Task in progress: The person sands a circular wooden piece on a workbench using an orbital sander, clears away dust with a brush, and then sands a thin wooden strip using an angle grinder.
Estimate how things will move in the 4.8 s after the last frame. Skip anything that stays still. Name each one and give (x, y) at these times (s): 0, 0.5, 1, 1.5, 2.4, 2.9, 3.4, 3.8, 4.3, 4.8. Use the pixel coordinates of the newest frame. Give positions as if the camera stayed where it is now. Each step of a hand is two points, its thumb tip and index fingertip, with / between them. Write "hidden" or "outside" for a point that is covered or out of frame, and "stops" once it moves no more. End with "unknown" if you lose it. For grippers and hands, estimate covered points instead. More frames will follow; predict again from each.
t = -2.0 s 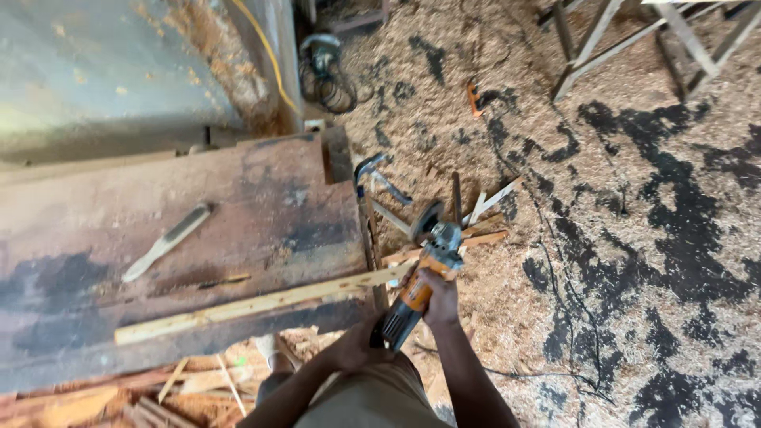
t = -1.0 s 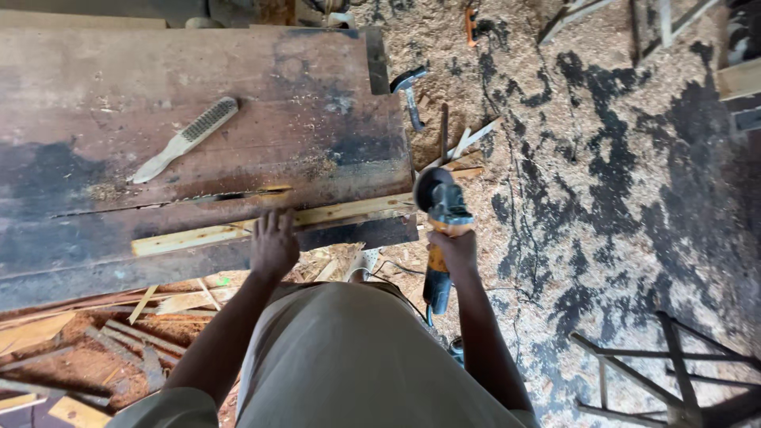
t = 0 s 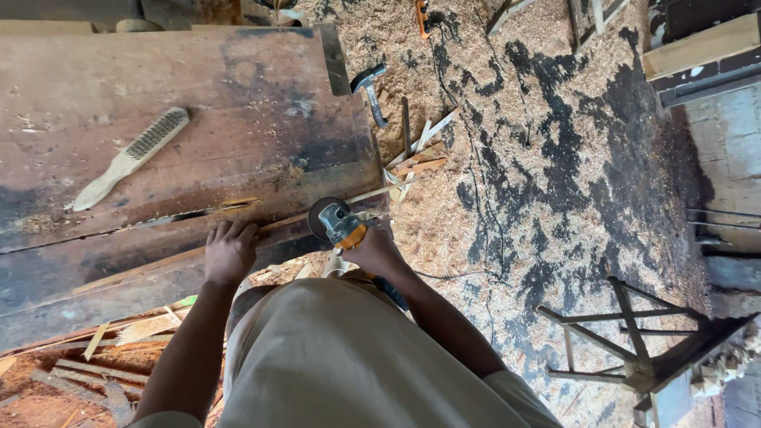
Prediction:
orange and black angle grinder: (354, 241) (393, 235) (445, 222) (442, 233) (374, 239) (441, 220) (470, 237) (388, 244) (353, 244) (393, 230)
long thin wooden strip: (247, 233) (250, 236) (259, 236) (275, 231) (278, 227) (279, 226) (290, 230) (288, 224) (279, 224) (277, 224)
left hand: (256, 237)/(255, 227) (259, 235)/(257, 228) (261, 236)/(260, 230) (274, 235)/(272, 227) (258, 236)/(256, 229) (260, 234)/(256, 229) (270, 252)/(262, 225) (262, 243)/(263, 229) (251, 241)/(253, 228) (251, 238)/(252, 230)
right hand: (344, 256)/(356, 243) (380, 244)/(391, 236) (429, 226)/(438, 220) (427, 236)/(434, 235) (363, 252)/(377, 238) (429, 225)/(437, 218) (458, 237)/(467, 231) (375, 256)/(380, 242) (342, 258)/(354, 248) (380, 238)/(395, 230)

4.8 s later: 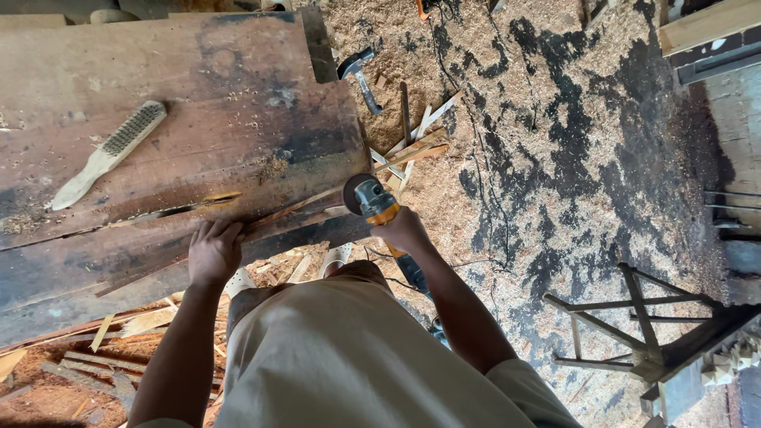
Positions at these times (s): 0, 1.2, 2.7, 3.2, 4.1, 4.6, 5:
orange and black angle grinder: (386, 222) (427, 198) (451, 234) (456, 227) (375, 232) (335, 240) (327, 237)
long thin wooden strip: (264, 220) (274, 220) (285, 175) (93, 141) (265, 217) (281, 216) (285, 215)
left hand: (239, 233)/(240, 225) (242, 239)/(242, 229) (295, 164)/(289, 158) (23, 141)/(14, 136) (226, 238)/(213, 218) (244, 240)/(243, 228) (244, 240)/(242, 228)
right hand: (373, 232)/(389, 222) (413, 203)/(420, 195) (441, 231)/(442, 230) (443, 225)/(445, 222) (362, 243)/(364, 233) (325, 257)/(336, 244) (320, 252)/(334, 240)

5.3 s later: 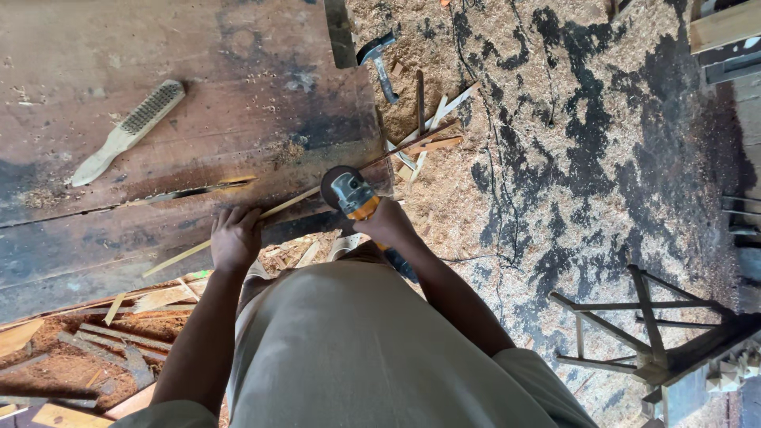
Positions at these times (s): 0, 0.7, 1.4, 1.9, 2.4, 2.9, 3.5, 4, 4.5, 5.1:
orange and black angle grinder: (367, 214) (442, 186) (359, 216) (432, 194) (396, 200) (426, 190) (480, 171) (400, 195) (451, 190) (440, 185)
right hand: (357, 227)/(371, 217) (425, 187)/(433, 181) (350, 232)/(364, 215) (418, 203)/(429, 193) (383, 215)/(395, 204) (413, 201)/(423, 191) (464, 172)/(473, 166) (388, 210)/(399, 199) (435, 198)/(446, 188) (424, 191)/(436, 182)

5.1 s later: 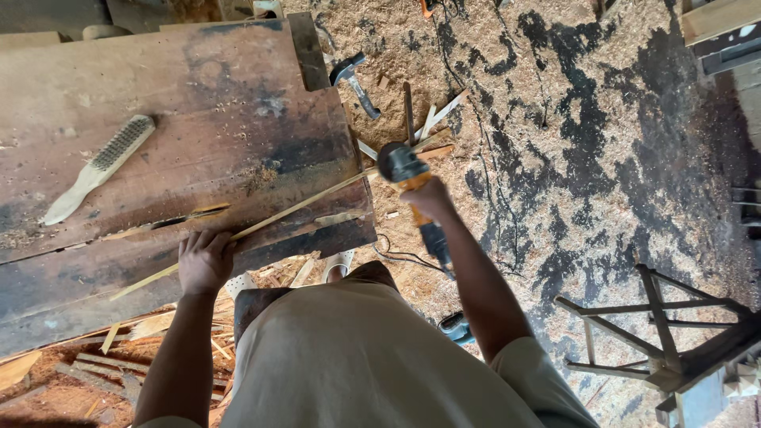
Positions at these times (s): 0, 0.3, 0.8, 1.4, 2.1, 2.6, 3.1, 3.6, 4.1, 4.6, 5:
orange and black angle grinder: (417, 194) (358, 213) (343, 224) (451, 185) (404, 226) (325, 244) (378, 222) (446, 193) (441, 187) (362, 215) (312, 229)
long thin wooden strip: (279, 215) (275, 216) (272, 216) (275, 215) (270, 230) (263, 223) (260, 224) (262, 224) (263, 222) (260, 223) (255, 223)
right hand: (402, 201)/(413, 191) (347, 228)/(359, 214) (336, 242)/(351, 227) (435, 188)/(448, 181) (389, 232)/(393, 221) (316, 261)/(329, 247) (363, 233)/(376, 222) (429, 198)/(438, 188) (427, 192)/(436, 186) (350, 228)/(360, 217) (302, 246)/(318, 234)

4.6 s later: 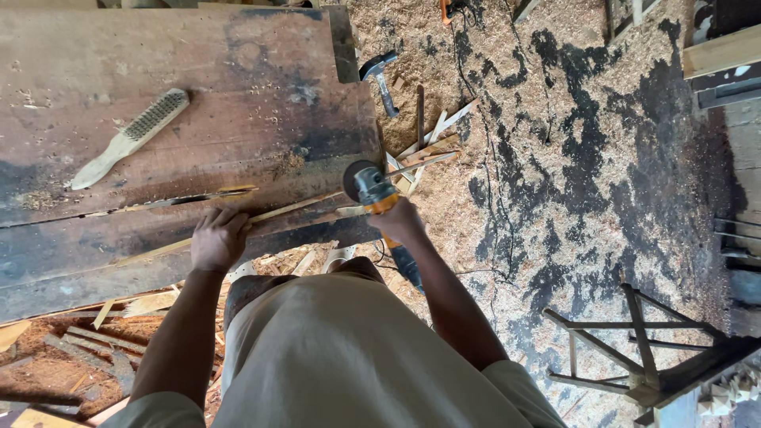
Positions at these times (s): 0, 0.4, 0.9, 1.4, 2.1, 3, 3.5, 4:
orange and black angle grinder: (384, 212) (337, 221) (352, 225) (463, 197) (385, 206) (400, 210) (476, 204) (340, 235)
right hand: (371, 223)/(382, 214) (325, 236)/(341, 227) (341, 242)/(352, 231) (447, 197)/(460, 186) (372, 216)/(382, 208) (386, 220)/(398, 210) (463, 194)/(471, 190) (328, 251)/(340, 238)

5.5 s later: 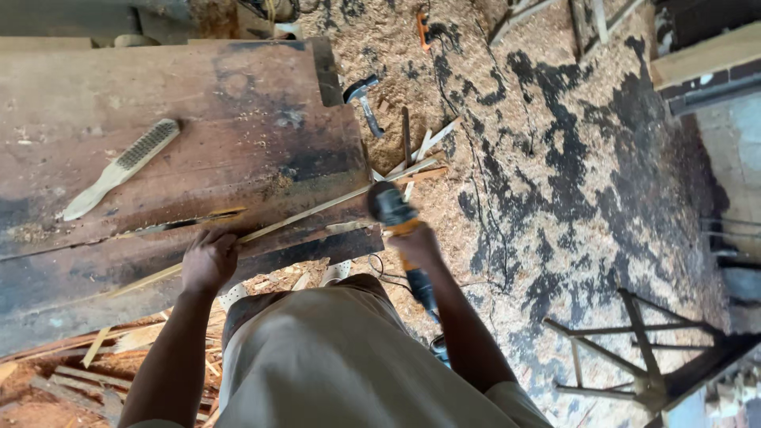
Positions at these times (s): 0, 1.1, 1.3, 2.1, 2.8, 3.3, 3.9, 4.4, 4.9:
orange and black angle grinder: (404, 235) (467, 206) (439, 225) (422, 224) (444, 241) (351, 245) (391, 225) (413, 215) (356, 229)
long thin wooden strip: (271, 228) (273, 223) (269, 223) (268, 225) (295, 218) (285, 224) (275, 231) stops
left hand: (237, 245)/(235, 241) (233, 239)/(234, 233) (231, 239)/(230, 235) (233, 237)/(231, 234) (252, 247)/(248, 223) (239, 253)/(238, 237) (232, 258)/(228, 239) stops
right hand: (390, 243)/(400, 233) (451, 202)/(463, 198) (421, 224)/(428, 218) (409, 228)/(418, 221) (431, 235)/(437, 235) (341, 257)/(348, 245) (378, 236)/(390, 227) (399, 216)/(406, 211) (346, 239)/(359, 229)

